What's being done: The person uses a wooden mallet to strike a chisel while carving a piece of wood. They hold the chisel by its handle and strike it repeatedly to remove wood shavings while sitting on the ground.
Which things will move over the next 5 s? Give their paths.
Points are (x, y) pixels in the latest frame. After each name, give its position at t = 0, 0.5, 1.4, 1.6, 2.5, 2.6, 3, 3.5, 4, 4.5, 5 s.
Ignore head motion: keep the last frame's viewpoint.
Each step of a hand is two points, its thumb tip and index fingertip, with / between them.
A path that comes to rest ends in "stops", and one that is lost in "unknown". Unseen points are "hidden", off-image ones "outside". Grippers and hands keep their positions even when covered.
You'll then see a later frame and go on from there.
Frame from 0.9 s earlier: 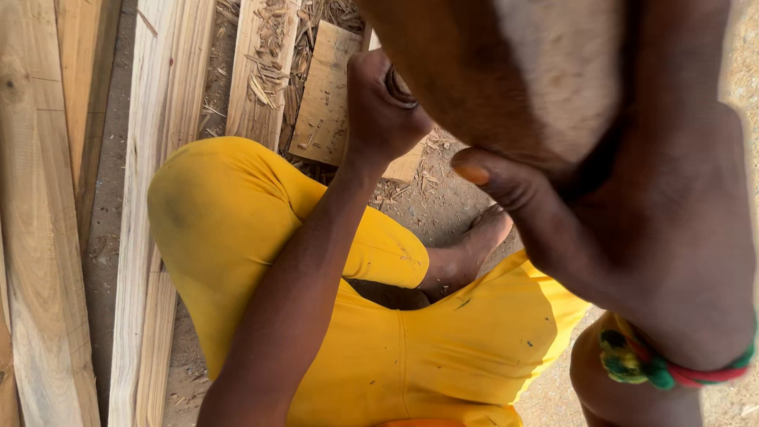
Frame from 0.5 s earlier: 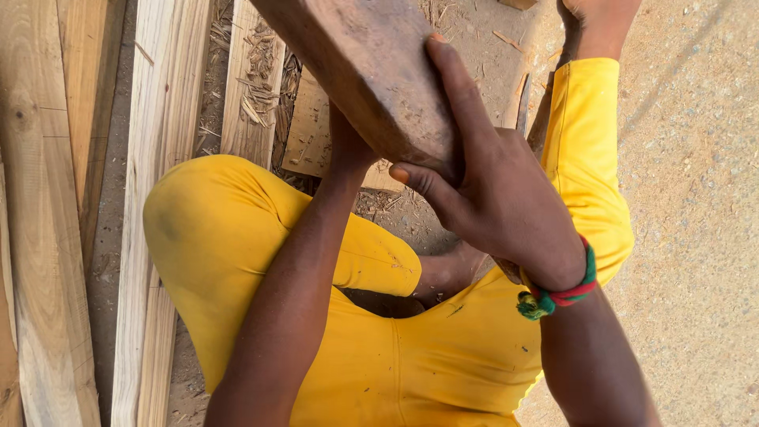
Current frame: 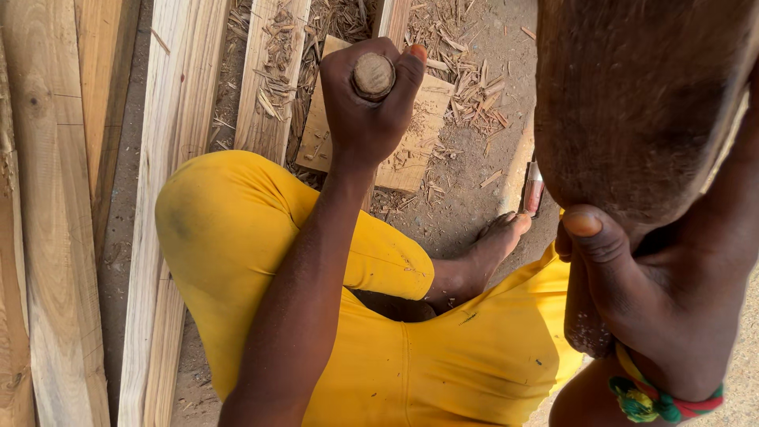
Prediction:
dark wooden mallet: (629, 130) (407, 70) (566, 123) (558, 129) (430, 74) (428, 74) (555, 109) (417, 77) (421, 68) (430, 52) (406, 48)
chisel with round wooden handle: (372, 76) (374, 77) (378, 79) (386, 85) (391, 70) (392, 68) (394, 62) hidden hidden hidden hidden
left hand: (421, 54)/(399, 98) (445, 82)/(408, 76) (418, 54)/(394, 102) (423, 61)/(408, 85) (439, 97)/(419, 58) (435, 100)/(421, 59) (445, 62)/(422, 76) (451, 87)/(418, 33) (444, 83)/(423, 76) (449, 73)/(428, 79) (432, 69)/(413, 77)
right hand: (571, 215)/(698, 111) (409, 161)/outside (523, 237)/(521, 226) (479, 203)/(518, 141) (415, 147)/(489, 4) (422, 156)/(490, 8) (516, 202)/(564, 133) (416, 151)/outside (420, 129)/outside (425, 114)/outside (428, 139)/outside

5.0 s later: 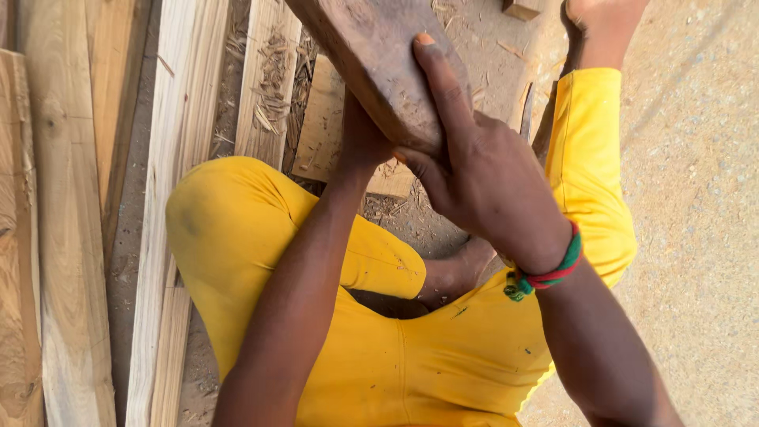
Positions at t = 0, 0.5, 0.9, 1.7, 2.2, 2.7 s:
dark wooden mallet: (385, 77) (412, 74) (461, 216) (425, 211) stops
chisel with round wooden handle: hidden hidden (405, 89) (374, 70) (379, 80) hidden
left hand: (417, 93)/(401, 101) (436, 112)/(417, 104) (437, 73)/(418, 95) (409, 52)/(400, 84) (407, 61)/(402, 94) (420, 93)/(403, 78)
right hand: (408, 147)/(456, 22) (421, 164)/(475, 62) (453, 237)/(490, 200) (491, 187)/(510, 152) (435, 83)/(451, 64) (295, 69)/(345, 84)

